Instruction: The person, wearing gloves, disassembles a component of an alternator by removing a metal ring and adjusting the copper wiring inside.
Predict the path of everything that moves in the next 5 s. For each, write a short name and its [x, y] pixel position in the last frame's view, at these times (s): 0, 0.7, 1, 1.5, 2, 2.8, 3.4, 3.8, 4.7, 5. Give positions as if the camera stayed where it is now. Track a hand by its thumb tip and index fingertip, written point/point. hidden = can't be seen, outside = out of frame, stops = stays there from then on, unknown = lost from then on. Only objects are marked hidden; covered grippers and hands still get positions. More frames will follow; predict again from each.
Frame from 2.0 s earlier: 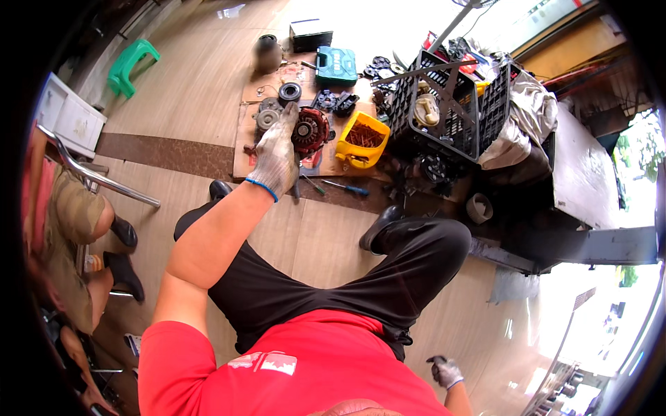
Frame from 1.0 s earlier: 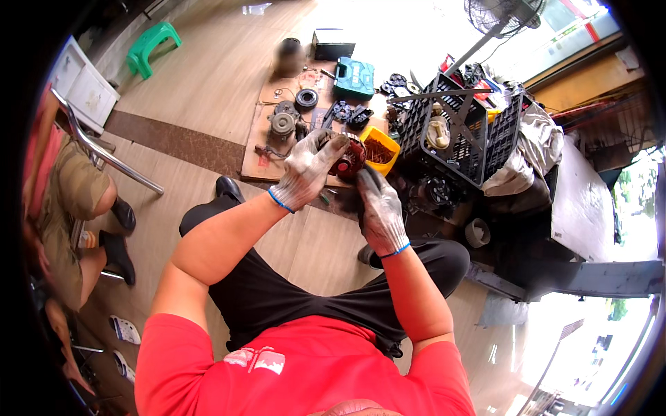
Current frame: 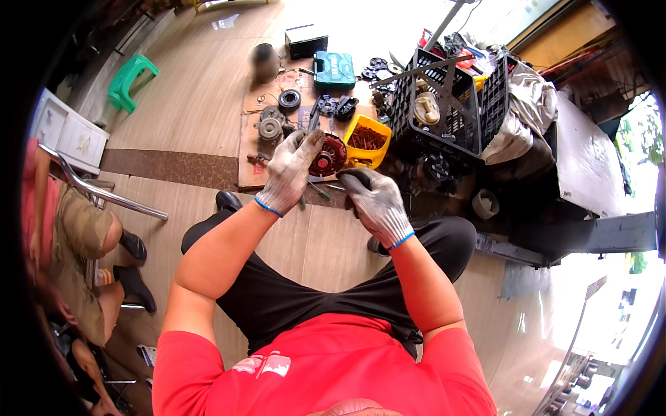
round copper-wound motor armature: [326, 156] [316, 152] [322, 161] [293, 129] [309, 135] [322, 146] [317, 136] [328, 148] [315, 149] [321, 160]
thin copper wire strand: hidden hidden [382, 182] [419, 248] hidden hidden hidden hidden hidden [371, 180]
left hand: [318, 133]/[323, 140] [303, 121]/[316, 132] [315, 126]/[327, 138] [268, 109]/[283, 111] [293, 137]/[288, 114] [304, 123]/[315, 127] [303, 112]/[314, 121] [319, 131]/[320, 134] [302, 117]/[311, 127] [316, 126]/[325, 137]
right hand: [343, 178]/[342, 175] [353, 227]/[347, 229] [420, 178]/[413, 176] [445, 294]/[437, 288] [434, 385]/[438, 380] [336, 162]/[335, 153] [378, 286]/[371, 274] [361, 194]/[382, 157] [350, 218]/[348, 222] [417, 177]/[413, 175]

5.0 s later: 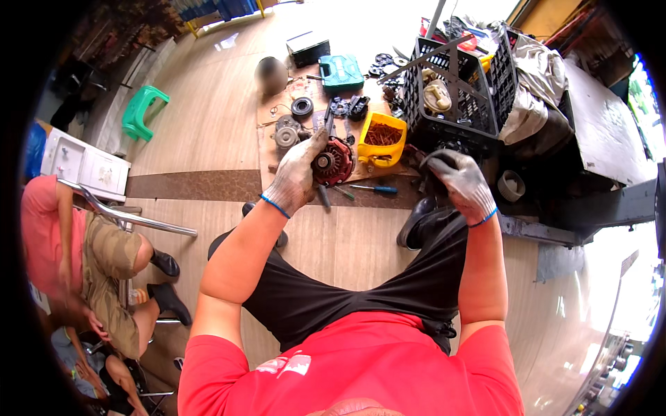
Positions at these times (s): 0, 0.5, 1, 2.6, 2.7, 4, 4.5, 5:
round copper-wound motor armature: [331, 161] [315, 147] [331, 155] [317, 149] [318, 149] [319, 165] [318, 154] [326, 176]
thin copper wire strand: [383, 175] [429, 251] [440, 280] hidden hidden [374, 176] [384, 202] [454, 251]
left hand: [321, 129]/[332, 139] [292, 128]/[304, 131] [311, 141]/[320, 136] [297, 134]/[304, 129] [300, 134]/[307, 129] [312, 135]/[322, 143] [304, 121]/[316, 129] [319, 145]/[334, 151]
right hand: [428, 165]/[424, 163] [463, 301]/[458, 298] [492, 372]/[488, 376] [334, 173]/[340, 153] [335, 166]/[339, 150] [421, 193]/[410, 180] [432, 230]/[428, 232] [503, 310]/[500, 307]

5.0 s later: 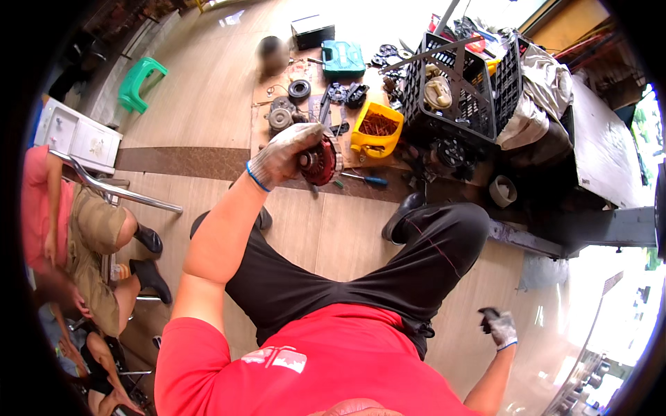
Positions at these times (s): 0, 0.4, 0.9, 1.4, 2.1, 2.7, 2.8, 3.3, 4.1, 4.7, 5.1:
round copper-wound motor armature: [317, 159] [339, 187] [335, 194] [349, 191] [350, 190] [345, 194] [343, 196] [341, 190] [343, 152] [341, 163] [340, 164]
thin copper wire strand: [439, 250] [415, 231] [355, 188] [368, 187] [373, 185] hidden hidden hidden hidden hidden hidden
left hand: [313, 127]/[328, 135] [351, 174]/[349, 175] [334, 200]/[344, 188] [334, 207]/[360, 188] [337, 206]/[362, 186] [347, 190]/[355, 187] [348, 180]/[350, 185] [356, 162]/[355, 177] [320, 134]/[338, 139] [304, 133]/[332, 153] [305, 137]/[329, 153]
right hand: [483, 314]/[481, 311] [426, 241]/[444, 200] [367, 191]/[365, 183] [379, 194]/[379, 184] [386, 190]/[390, 181] [351, 203]/[358, 170] [354, 193]/[361, 171] [355, 195]/[365, 164] [357, 150]/[353, 142] [355, 162]/[346, 156] [362, 155]/[347, 156]

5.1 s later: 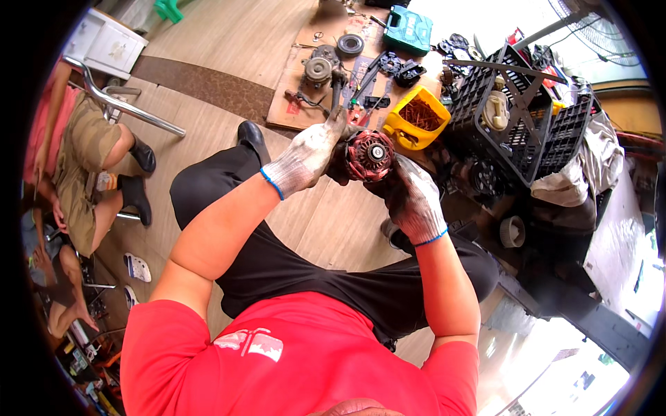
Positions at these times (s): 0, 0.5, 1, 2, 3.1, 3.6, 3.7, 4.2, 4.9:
round copper-wound motor armature: [369, 156] [357, 147] [348, 147] [337, 142] [327, 122] [318, 118] [318, 121] [329, 135] [362, 166]
thin copper wire strand: hidden hidden [365, 226] hidden hidden hidden hidden [324, 210] [367, 220]
left hand: [339, 113]/[360, 135] [351, 132]/[360, 121] [343, 131]/[355, 133] [319, 111]/[360, 134] [319, 103]/[367, 124] [313, 101]/[355, 120] [312, 101]/[357, 123] [308, 105]/[373, 136] [365, 182]/[372, 145]
right hand: [398, 158]/[380, 149] [388, 160]/[372, 146] [370, 164]/[360, 146] [369, 171]/[370, 141] [326, 212]/[324, 188] [366, 170]/[355, 164] [369, 170]/[358, 163] [359, 177]/[354, 160] [393, 176]/[386, 162]

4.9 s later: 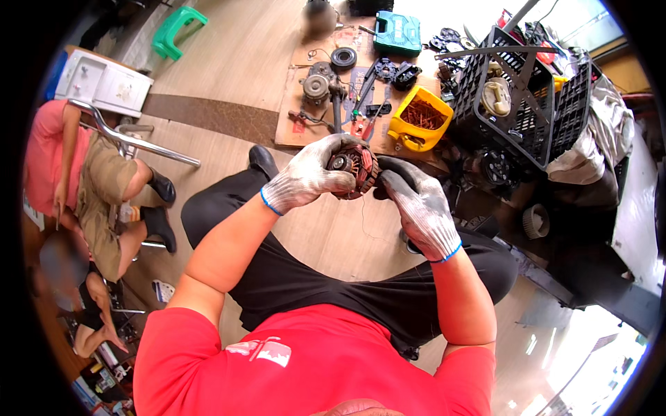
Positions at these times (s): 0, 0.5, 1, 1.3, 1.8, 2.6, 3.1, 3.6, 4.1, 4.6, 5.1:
round copper-wound motor armature: [353, 171] [352, 179] [355, 163] [351, 163] [345, 157] [348, 170] [350, 171] [348, 177] [352, 184] [375, 164] [362, 166]
thin copper wire strand: [364, 224] hidden hidden hidden [339, 230] [332, 229] [332, 231] hidden hidden hidden hidden
left hand: [353, 185]/[363, 150] [344, 168]/[361, 142] [343, 149]/[353, 136] [336, 144]/[347, 135] [326, 137]/[341, 135] [335, 145]/[349, 140] [339, 146]/[350, 142] [327, 141]/[352, 145] [328, 132]/[360, 153] [330, 145]/[344, 148] [344, 156]/[353, 152]
right hand: [385, 176]/[378, 164] [369, 180]/[362, 170] [372, 168]/[366, 159] [384, 165]/[365, 163] [382, 170]/[368, 165] [384, 171]/[372, 165] [378, 175]/[369, 168] [385, 171]/[374, 163] [373, 172]/[361, 169] [393, 163]/[384, 154] [379, 168]/[373, 162]

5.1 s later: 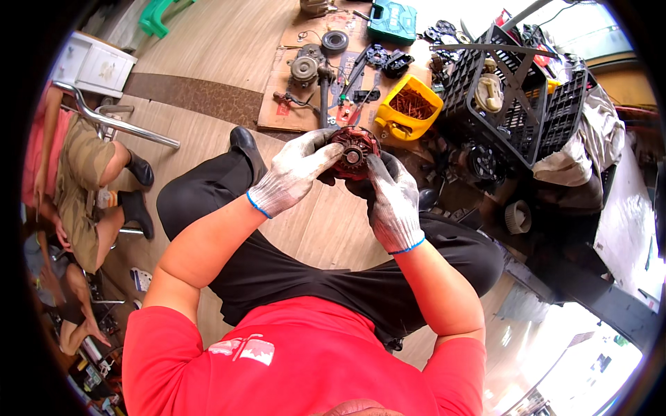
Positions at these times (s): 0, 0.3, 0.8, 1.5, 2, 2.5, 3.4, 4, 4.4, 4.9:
thin copper wire strand: hidden hidden hidden hidden hidden hidden [363, 189] [385, 216] [369, 222] [352, 215]
left hand: [336, 142]/[345, 138] [326, 133]/[344, 142] [318, 140]/[334, 142] [321, 126]/[342, 144] [319, 125]/[342, 145] [322, 125]/[346, 146] [343, 161]/[358, 127] [342, 158]/[346, 141] [342, 155]/[346, 141] [342, 150]/[347, 142]
right hand: [372, 156]/[365, 150] [378, 155]/[365, 149] [377, 157]/[362, 156] [380, 155]/[361, 154] [377, 157]/[361, 155] [380, 155]/[361, 152] [378, 151]/[347, 153] [370, 160]/[347, 161] stops

